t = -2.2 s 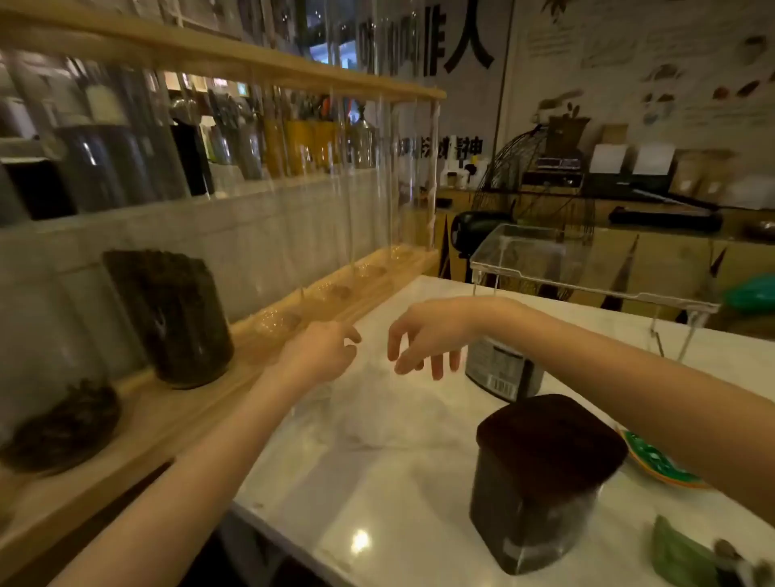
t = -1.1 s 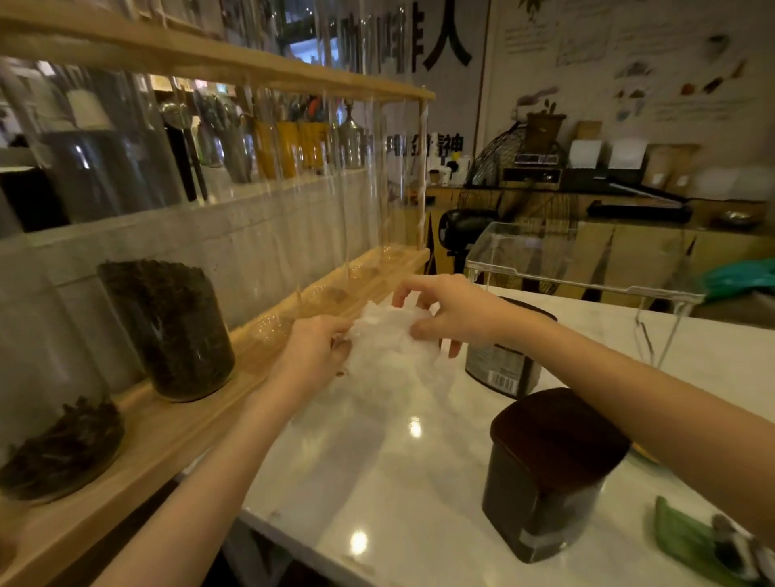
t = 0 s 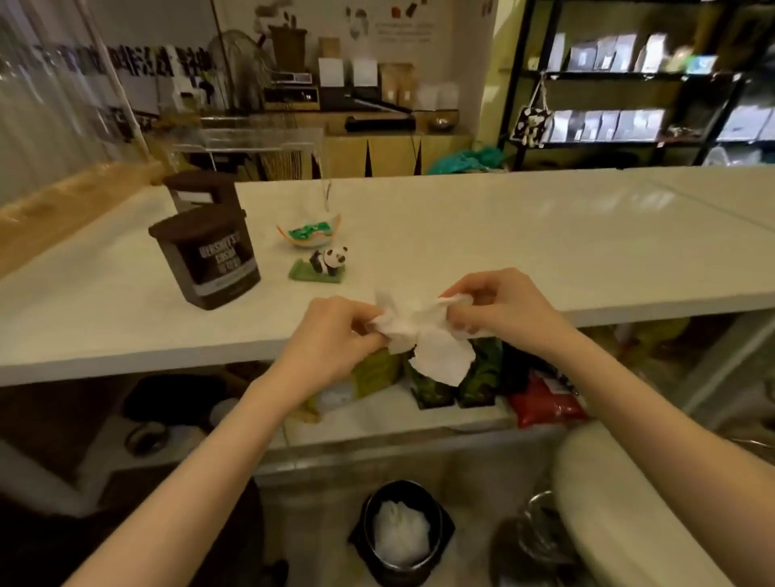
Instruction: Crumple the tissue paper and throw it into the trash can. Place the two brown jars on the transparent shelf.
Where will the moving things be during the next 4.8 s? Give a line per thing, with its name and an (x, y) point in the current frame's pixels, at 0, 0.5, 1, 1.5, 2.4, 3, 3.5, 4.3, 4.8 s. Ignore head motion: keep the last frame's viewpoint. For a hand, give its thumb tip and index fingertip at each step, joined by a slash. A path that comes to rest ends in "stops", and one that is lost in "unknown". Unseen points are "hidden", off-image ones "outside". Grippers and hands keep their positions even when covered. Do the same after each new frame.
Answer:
white tissue paper: (426, 335) (431, 484) (411, 525) (404, 528) (409, 524) hidden hidden hidden hidden
brown Hershey's cocoa jar: (208, 257) (208, 257) (208, 257) (208, 257) (208, 257) (208, 257) (211, 256) (168, 120) (177, 57)
left hand: (390, 331)/(396, 328) (393, 488)/(391, 498) (387, 535)/(393, 538) (391, 539)/(390, 533) (375, 379)/(364, 355) (189, 267)/(143, 220) (204, 291)/(198, 253) (175, 151)/(159, 116) (194, 83)/(168, 62)
right hand: (450, 313)/(436, 306) (451, 481)/(448, 472) (424, 533)/(421, 520) (417, 531)/(412, 512) (411, 404)/(409, 396) (273, 252)/(270, 236) (226, 260)/(226, 233) (190, 120)/(195, 102) (198, 67)/(198, 44)

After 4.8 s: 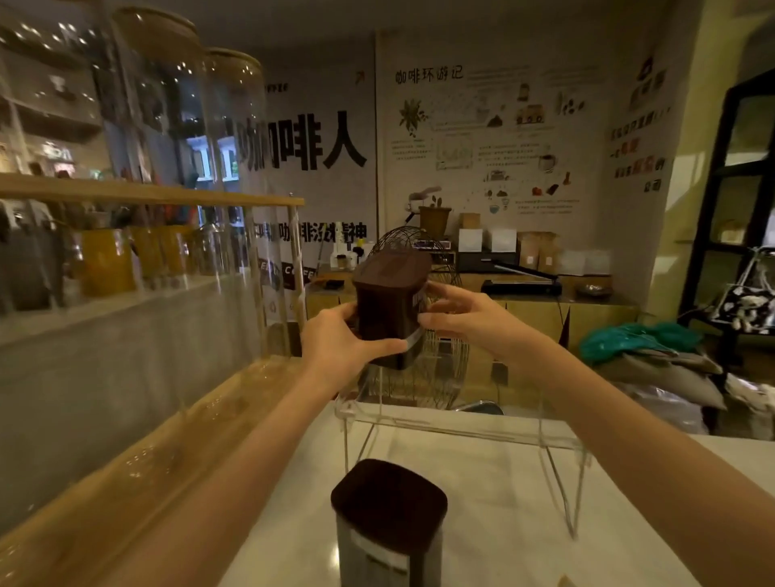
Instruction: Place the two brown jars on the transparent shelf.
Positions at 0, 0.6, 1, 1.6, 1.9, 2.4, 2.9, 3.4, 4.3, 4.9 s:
brown Hershey's cocoa jar: (391, 305) (389, 330) stops
brown Hershey's cocoa jar: (390, 526) (390, 526) (390, 526) (390, 526) (390, 526) (390, 526) (388, 542) (383, 539) (449, 343) (438, 341)
left hand: (408, 343)/(376, 307) (405, 352)/(378, 330) (407, 350)/(374, 331) (399, 365)/(372, 335) (385, 357)/(359, 326) (367, 473)/(375, 428) outside/(331, 462) (415, 576)/(328, 444) (444, 339)/(436, 309) (434, 334)/(427, 316)
right hand: (417, 320)/(416, 283) (398, 350)/(402, 327) (396, 358)/(409, 333) (407, 372)/(400, 346) (426, 418)/(410, 394) (451, 534)/(431, 484) outside/(411, 526) outside/(399, 524) (446, 368)/(456, 337) (437, 360)/(460, 344)

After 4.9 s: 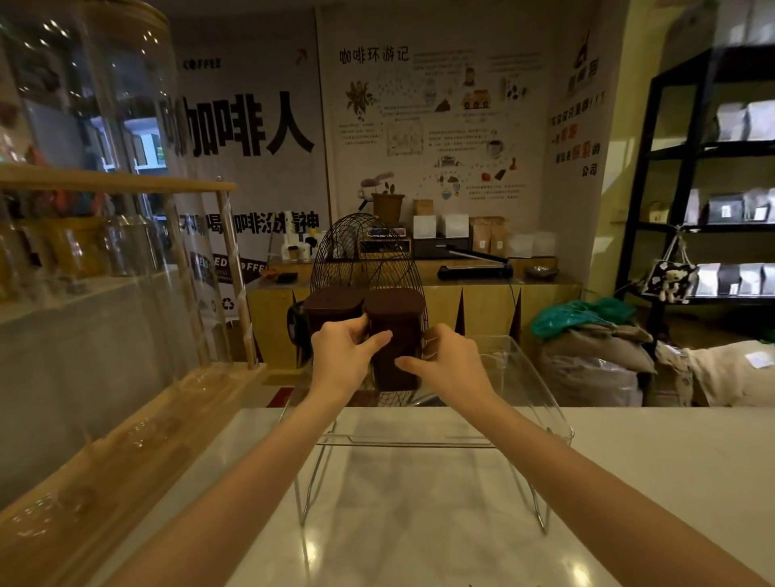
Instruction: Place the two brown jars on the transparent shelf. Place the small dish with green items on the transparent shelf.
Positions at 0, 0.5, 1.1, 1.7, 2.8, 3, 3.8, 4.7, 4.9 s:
small dish with green candies: outside outside outside outside (552, 446) (524, 379) (488, 355) stops
left hand: (389, 331)/(381, 311) (387, 321)/(374, 320) (421, 366)/(399, 321) outside (579, 545)/(545, 470) (524, 417)/(510, 385) (484, 371)/(475, 355) (511, 374)/(498, 333) (539, 432)/(524, 373)
right hand: (394, 359)/(418, 339) (410, 355)/(418, 338) (497, 492)/(479, 465) outside (617, 423)/(602, 421) (565, 351)/(555, 351) (513, 327)/(509, 324) (549, 397)/(542, 366) (626, 531)/(604, 452)

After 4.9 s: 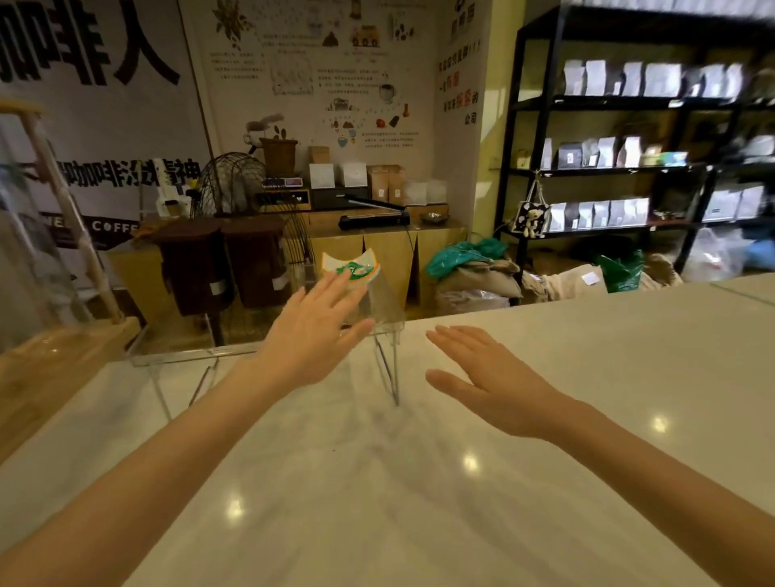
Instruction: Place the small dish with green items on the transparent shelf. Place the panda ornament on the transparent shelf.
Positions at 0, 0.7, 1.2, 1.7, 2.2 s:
panda ornament on green base: hidden outside outside (400, 366) (368, 285)
left hand: (373, 318)/(366, 276) outside outside/(439, 580) (373, 396)/(380, 365) (346, 304)/(344, 284)
right hand: (425, 371)/(422, 326) outside outside/(480, 570) (421, 349)/(406, 329) (379, 270)/(385, 256)

